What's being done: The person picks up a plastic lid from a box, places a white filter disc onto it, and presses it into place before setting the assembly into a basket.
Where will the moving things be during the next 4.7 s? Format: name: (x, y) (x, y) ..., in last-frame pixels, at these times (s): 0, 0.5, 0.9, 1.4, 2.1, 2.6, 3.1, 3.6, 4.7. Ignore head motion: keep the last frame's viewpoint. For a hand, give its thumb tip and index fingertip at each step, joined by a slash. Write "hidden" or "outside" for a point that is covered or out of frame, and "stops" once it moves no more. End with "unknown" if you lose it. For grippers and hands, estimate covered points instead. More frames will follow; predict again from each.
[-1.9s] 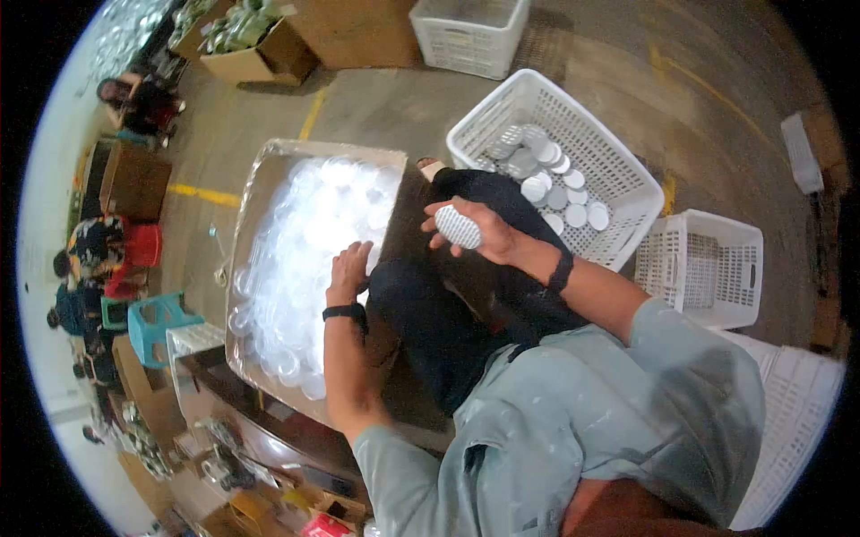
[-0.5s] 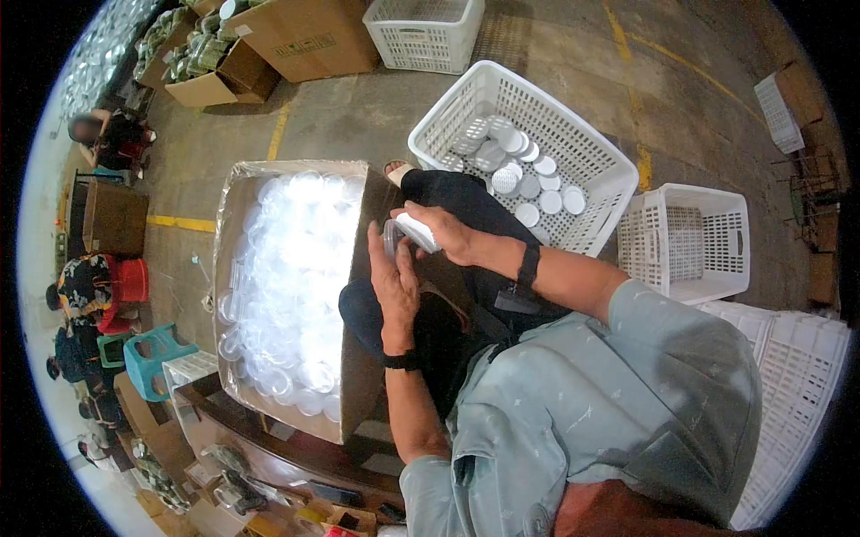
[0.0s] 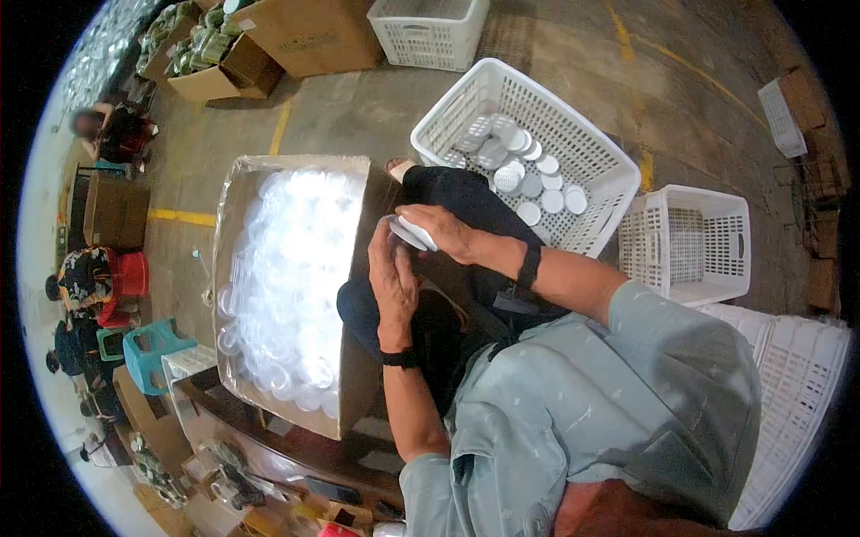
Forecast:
stack of white filter discs: (417, 234) (408, 223) (405, 235) (404, 238) (409, 238) (409, 245) (409, 245) (463, 185) (421, 223)
clear plastic lid: (400, 234) (391, 244) (379, 249) (379, 249) (375, 257) (379, 259) (383, 257) (408, 169) hidden
white filter disc: hidden (394, 241) (381, 248) (379, 249) (375, 257) (379, 259) (383, 257) (408, 169) hidden
left hand: (399, 245)/(385, 219) (391, 250)/(369, 226) (373, 254)/(357, 236) (389, 248)/(369, 234) (391, 245)/(363, 240) (386, 243)/(373, 240) (363, 246)/(372, 239) (297, 268)/(294, 253) (343, 280)/(346, 284)
right hand: (406, 204)/(394, 220) (398, 220)/(397, 213) (401, 238)/(392, 219) (401, 243)/(392, 221) (408, 241)/(388, 225) (407, 250)/(388, 234) (406, 251)/(382, 233) (469, 153)/(432, 152) (418, 185)/(391, 207)

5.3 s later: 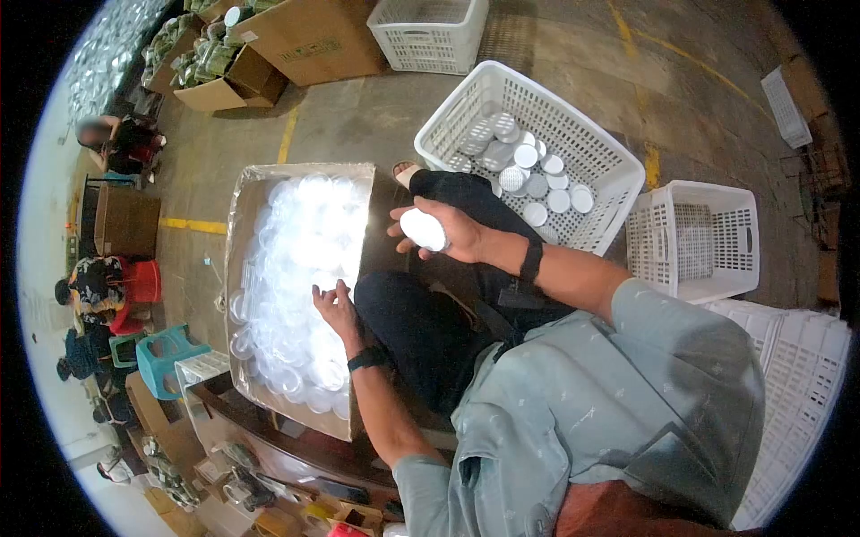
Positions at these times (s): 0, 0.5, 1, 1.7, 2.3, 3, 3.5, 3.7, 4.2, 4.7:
stack of white filter discs: (423, 230) (422, 230) (422, 241) (423, 250) (407, 244) (408, 255) (408, 255) (408, 254) (409, 260) (409, 249)
clear plastic lid: hidden (334, 281) (384, 224) (380, 230) (356, 258) (377, 257) (377, 258) (376, 258) (376, 266) (379, 258)
left hand: (344, 281)/(347, 285) (340, 278)/(331, 272) (404, 243)/(394, 223) (400, 252)/(393, 237) (361, 263)/(340, 249) (385, 260)/(357, 240) (392, 259)/(364, 240) (390, 256)/(362, 239) (367, 248)/(368, 244) (365, 251)/(360, 234)
right hand: (417, 193)/(394, 214) (415, 195)/(394, 216) (409, 209)/(395, 231) (402, 223)/(394, 246) (401, 247)/(386, 228) (404, 262)/(388, 226) (403, 263)/(390, 234) (402, 260)/(392, 238) (405, 267)/(390, 248) (408, 261)/(393, 253)

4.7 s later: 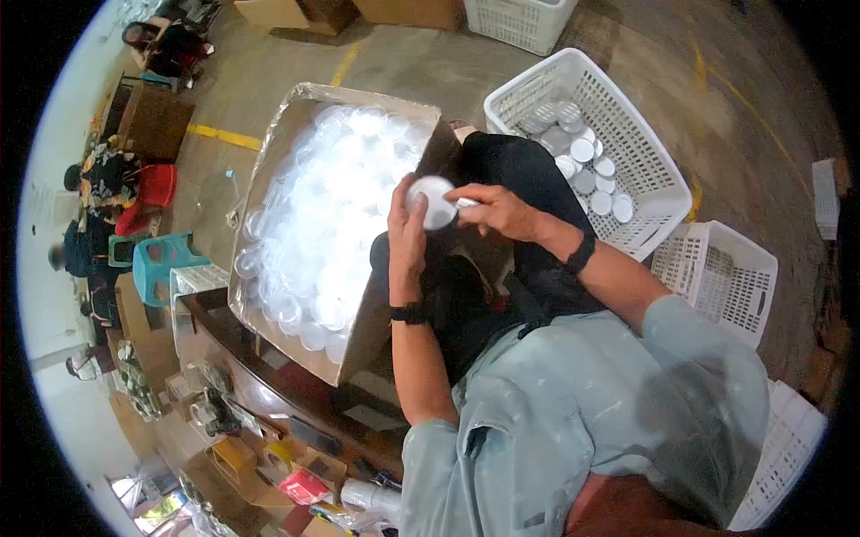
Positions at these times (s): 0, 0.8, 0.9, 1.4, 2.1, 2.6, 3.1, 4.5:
stack of white filter discs: (465, 203) (505, 172) (504, 172) (503, 177) (478, 179) (479, 181) (486, 179) (477, 205)
clear plastic lid: hidden hidden hidden hidden (454, 200) (449, 201) (443, 199) (435, 209)
white filter disc: hidden hidden hidden hidden hidden (463, 202) (451, 200) (436, 208)
left hand: (419, 191)/(415, 174) (377, 229)/(365, 216) (377, 231)/(366, 214) (364, 243)/(357, 240) (475, 206)/(465, 196) (450, 212)/(441, 185) (439, 211)/(422, 192) (454, 210)/(431, 193)
right hand: (462, 214)/(446, 202) (517, 143)/(481, 141) (517, 142)/(478, 143) (516, 142)/(476, 147) (473, 181)/(465, 160) (473, 187)/(464, 163) (472, 191)/(469, 161) (469, 215)/(456, 190)

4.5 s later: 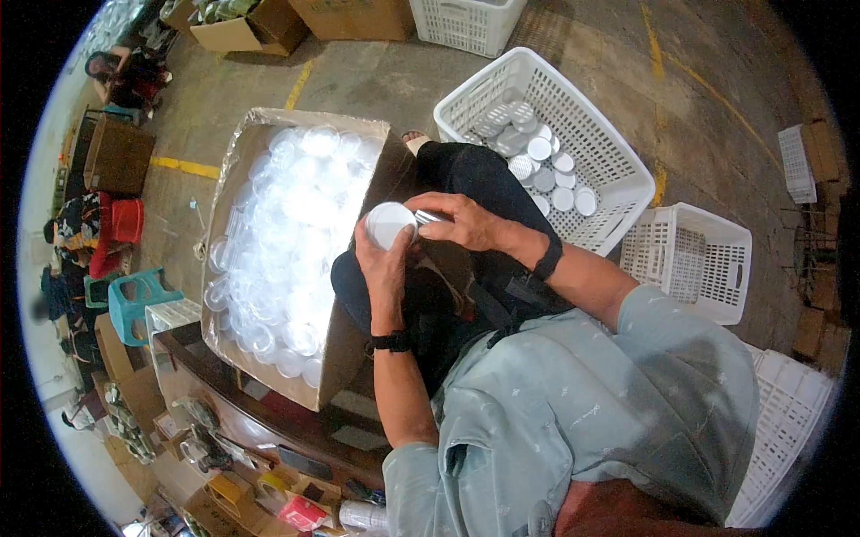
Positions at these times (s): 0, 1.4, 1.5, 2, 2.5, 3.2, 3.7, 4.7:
stack of white filter discs: (430, 217) (429, 229) (430, 230) (432, 229) (466, 181) (456, 189) (442, 214) (427, 210)
clear plastic lid: hidden hidden hidden hidden hidden hidden (411, 195) (388, 217)
left hand: (408, 224)/(384, 210) (375, 216)/(384, 215) (380, 216)/(385, 215) (395, 220)/(385, 211) (340, 228)/(333, 210) (323, 237)/(317, 234) (408, 214)/(409, 188) (381, 221)/(359, 196)
right hand: (423, 229)/(408, 204) (425, 240)/(402, 211) (426, 243)/(403, 214) (431, 240)/(407, 223) (479, 149)/(445, 145) (461, 157)/(427, 157) (430, 184)/(410, 188) (422, 215)/(406, 188)

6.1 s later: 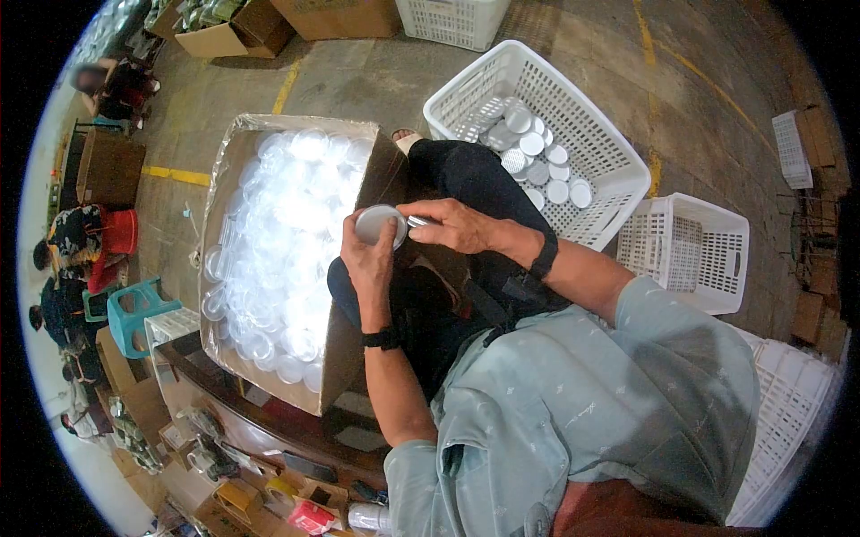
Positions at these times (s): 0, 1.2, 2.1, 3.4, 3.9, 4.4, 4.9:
stack of white filter discs: (419, 222) (419, 221) (457, 186) (439, 202) (439, 202) (431, 211) (417, 200)
clear plastic lid: (380, 227) (379, 229) (497, 93) hidden hidden hidden hidden
white filter disc: (380, 227) (379, 229) (497, 93) hidden hidden hidden hidden
clear plastic lid: hidden hidden hidden hidden (301, 232) (405, 229) (409, 239)
left hand: (392, 215)/(370, 209) (363, 212)/(371, 212) (291, 231)/(285, 225) (333, 227)/(338, 232) (309, 227)/(300, 218) (422, 239)/(397, 208) (422, 233)/(409, 221)
right hand: (415, 232)/(401, 209) (415, 231)/(394, 206) (468, 151)/(432, 148) (440, 164)/(406, 179) (439, 165)/(407, 179) (422, 181)/(402, 187) (413, 200)/(408, 184)

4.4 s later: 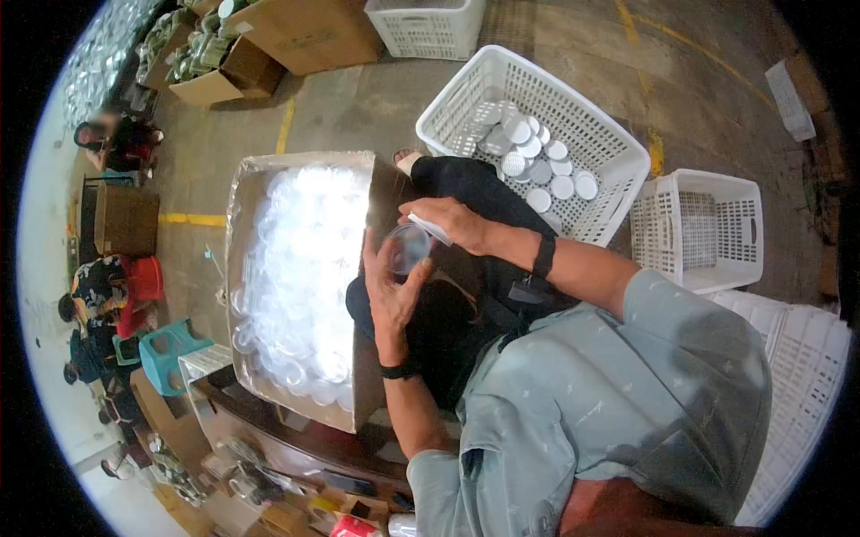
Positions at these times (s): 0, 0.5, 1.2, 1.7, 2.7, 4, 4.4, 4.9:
stack of white filter discs: (430, 228) (416, 220) (418, 228) (415, 240) (418, 248) (423, 256) (421, 255) (446, 210)
clear plastic lid: (407, 250) (413, 258) (398, 265) (389, 261) (389, 262) (389, 271) (391, 269) hidden
white filter disc: hidden hidden (401, 246) (390, 255) (389, 261) (389, 271) (391, 269) hidden
left hand: (424, 256)/(398, 231) (424, 251)/(411, 241) (390, 261)/(390, 253) (388, 257)/(355, 252) (403, 260)/(381, 248) (385, 254)/(379, 252) (367, 259)/(382, 251) (315, 294)/(304, 292)
right hand: (417, 202)/(400, 210) (411, 221)/(406, 206) (412, 232)/(404, 215) (414, 249)/(401, 229) (419, 255)/(401, 236) (424, 263)/(406, 254) (424, 263)/(401, 254) (449, 178)/(420, 175)

